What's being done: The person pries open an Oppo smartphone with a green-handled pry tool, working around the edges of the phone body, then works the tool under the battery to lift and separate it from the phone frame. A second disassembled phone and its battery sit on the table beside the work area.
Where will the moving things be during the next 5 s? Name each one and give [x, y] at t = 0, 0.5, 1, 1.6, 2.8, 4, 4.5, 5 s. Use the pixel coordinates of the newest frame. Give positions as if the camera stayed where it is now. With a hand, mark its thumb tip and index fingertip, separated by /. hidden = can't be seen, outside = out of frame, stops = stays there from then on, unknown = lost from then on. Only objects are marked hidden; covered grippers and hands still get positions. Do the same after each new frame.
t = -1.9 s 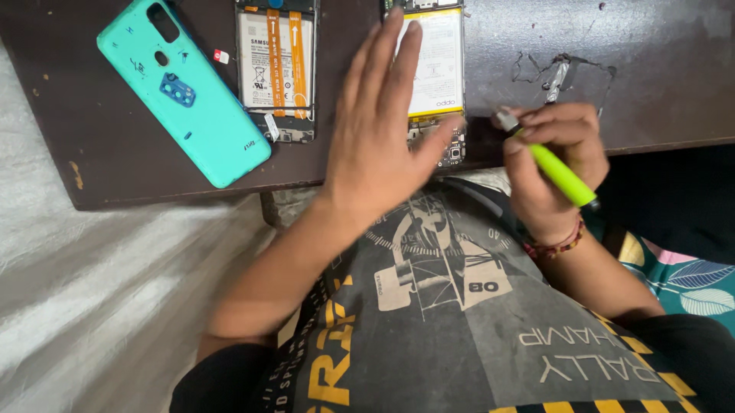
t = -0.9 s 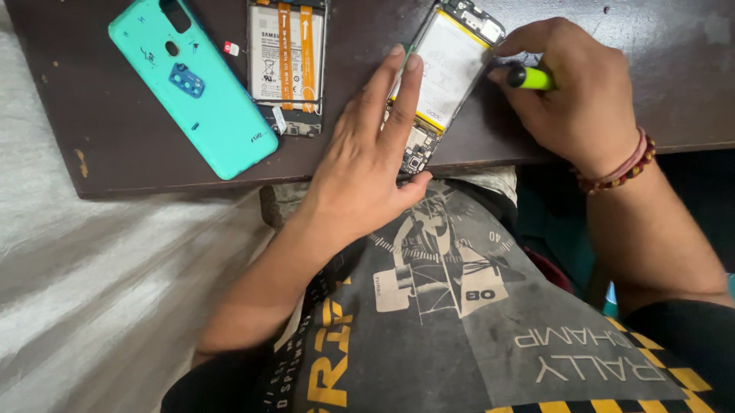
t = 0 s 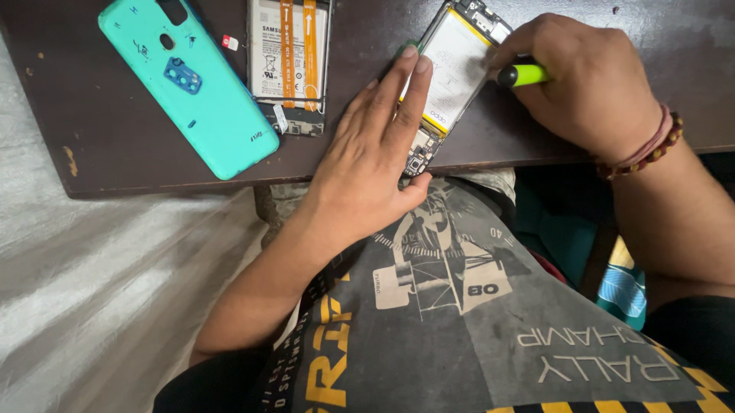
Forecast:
green-handled pry tool: [529, 75] [529, 76] [522, 70] [554, 52] [511, 84] [518, 81] [529, 67] [539, 85]
right hand: [512, 73]/[509, 68] [512, 73]/[511, 72] [500, 73]/[495, 56] [509, 76]/[533, 48] [500, 81]/[499, 73] [497, 75]/[506, 63] [497, 79]/[513, 63] [497, 85]/[523, 61]

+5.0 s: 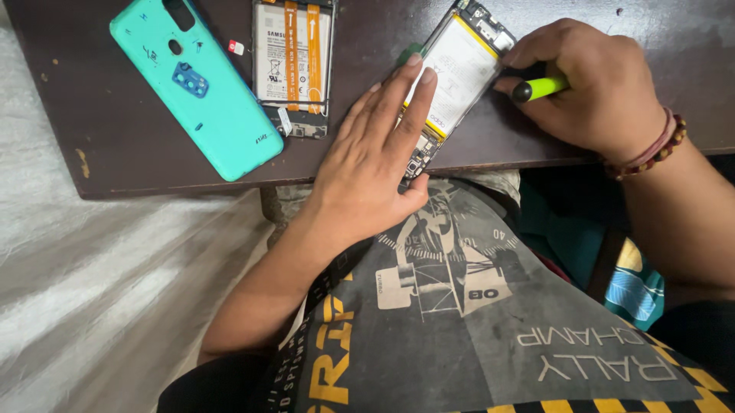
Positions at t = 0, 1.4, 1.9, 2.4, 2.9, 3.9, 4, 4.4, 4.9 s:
green-handled pry tool: [544, 86] [534, 62] [536, 75] [542, 68] [533, 75] [537, 123] [531, 114] [497, 108] [496, 112]
left hand: [422, 176]/[428, 71] [422, 170]/[430, 68] [420, 171]/[431, 70] [421, 171]/[431, 70] [420, 172]/[430, 72] [422, 176]/[434, 75] [421, 176]/[433, 77] [423, 172]/[432, 77] [446, 155]/[431, 64]
right hand: [502, 87]/[528, 62] [497, 84]/[511, 55] [502, 77]/[519, 72] [494, 80]/[526, 67] [503, 82]/[509, 71] [514, 102]/[535, 98] [513, 94]/[534, 91] [518, 92]/[514, 77] [515, 95]/[508, 77]

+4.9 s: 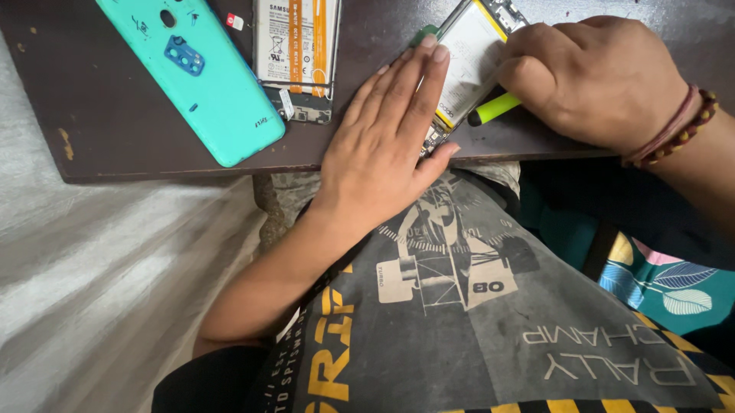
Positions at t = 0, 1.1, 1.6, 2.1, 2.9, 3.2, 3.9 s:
green-handled pry tool: [504, 102] [563, 95] [535, 113] [493, 111] [544, 88] [609, 13] [633, 16]
left hand: [449, 147]/[439, 49] [445, 139]/[425, 51] [443, 141]/[425, 50] [445, 139]/[427, 50] [442, 134]/[416, 44] [444, 135]/[417, 46] [444, 135]/[422, 45]
right hand: [523, 85]/[517, 66] [537, 93]/[540, 70] [525, 93]/[529, 83] [514, 92]/[517, 72] [529, 82]/[533, 54] [587, 33]/[600, 19] [522, 73]/[516, 55]

